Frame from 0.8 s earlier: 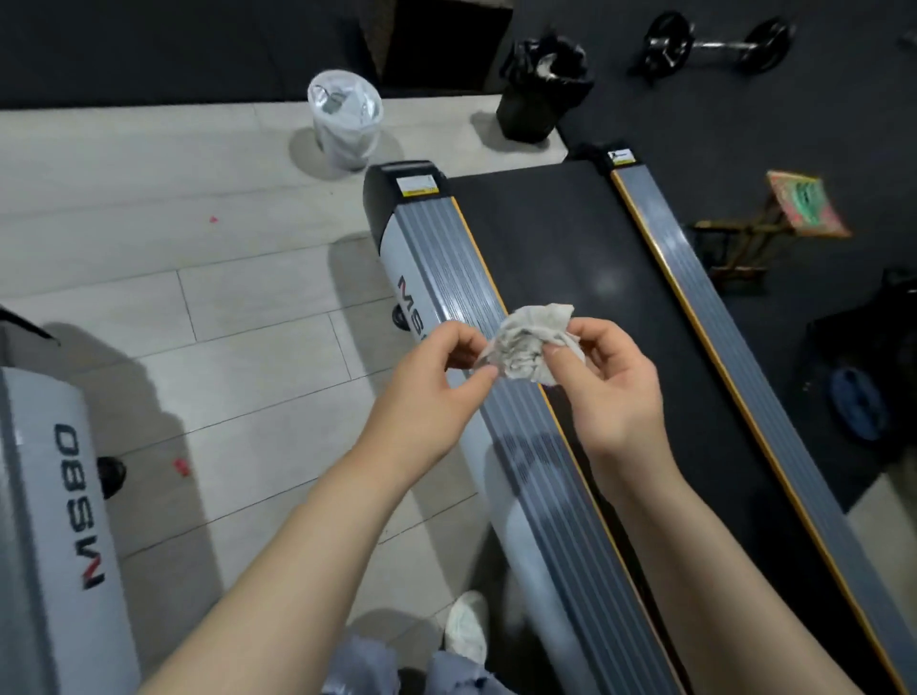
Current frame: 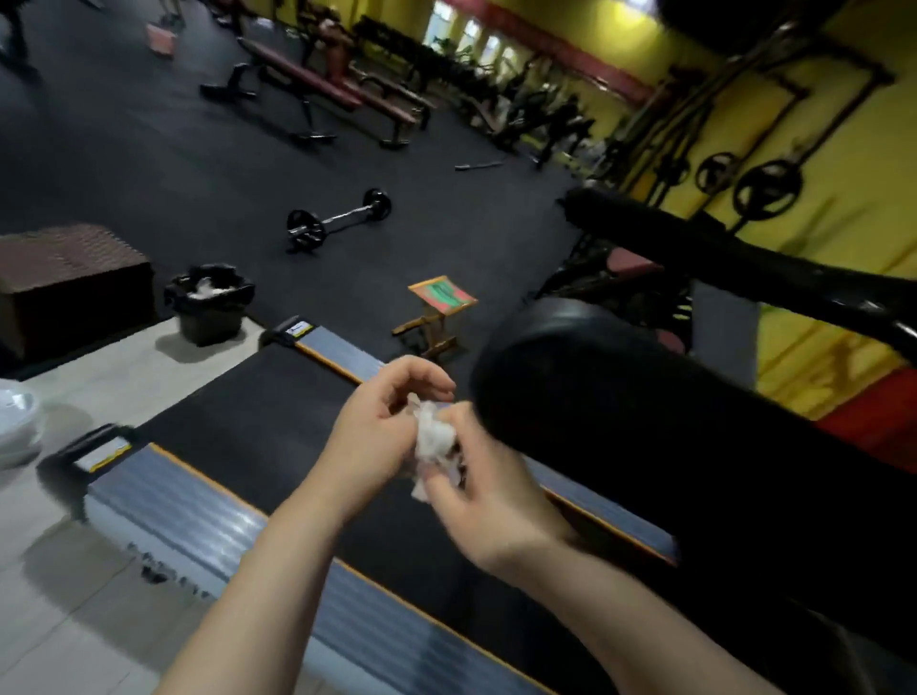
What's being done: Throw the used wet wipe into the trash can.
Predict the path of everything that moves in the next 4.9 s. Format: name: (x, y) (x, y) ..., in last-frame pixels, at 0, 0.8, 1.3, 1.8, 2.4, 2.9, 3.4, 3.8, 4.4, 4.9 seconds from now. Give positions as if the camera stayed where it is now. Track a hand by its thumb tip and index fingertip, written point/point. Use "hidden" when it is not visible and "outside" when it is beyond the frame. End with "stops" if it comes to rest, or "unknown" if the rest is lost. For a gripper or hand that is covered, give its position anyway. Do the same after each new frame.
crumpled white wet wipe: (434, 444) outside outside outside outside outside outside outside outside (389, 150)
left hand: (428, 420)/(451, 400) (830, 389)/(852, 397) outside outside outside outside outside outside outside (370, 236)/(357, 133)
right hand: (420, 463)/(418, 430) outside outside outside outside outside outside outside outside (472, 177)/(435, 137)

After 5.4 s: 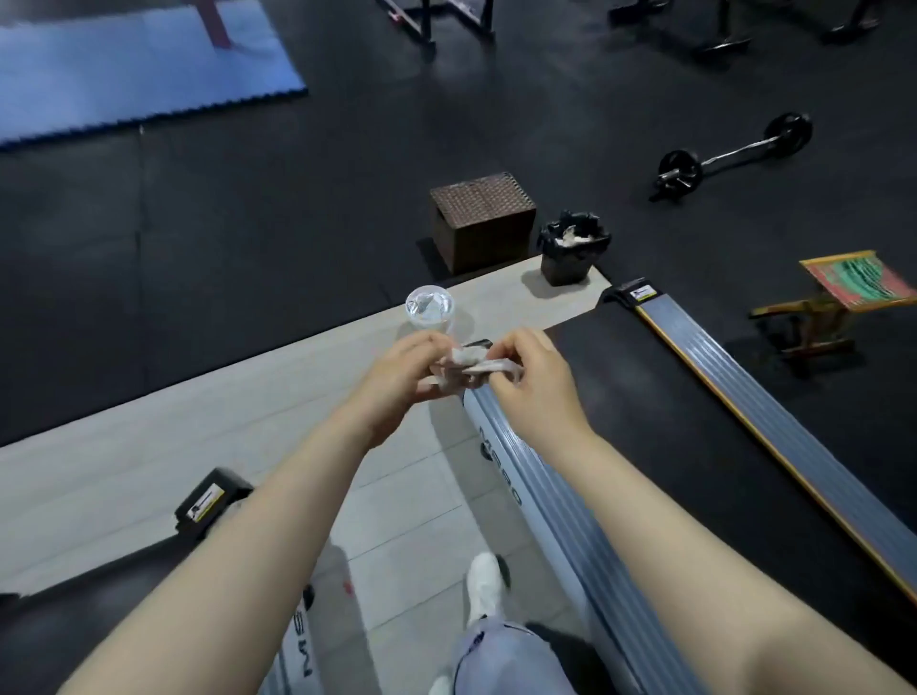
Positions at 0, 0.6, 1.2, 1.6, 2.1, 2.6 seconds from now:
crumpled white wet wipe: (467, 367) (456, 250) (477, 157) (538, 170) (582, 158) (602, 158)
left hand: (452, 360)/(460, 359) (451, 267)/(452, 244) (463, 164)/(470, 152) (501, 153)/(511, 153) (540, 134)/(548, 138) (562, 137)/(568, 143)
right hand: (501, 373)/(496, 366) (469, 253)/(468, 256) (479, 169)/(481, 157) (545, 174)/(546, 172) (587, 162)/(589, 161) (600, 153)/(612, 162)

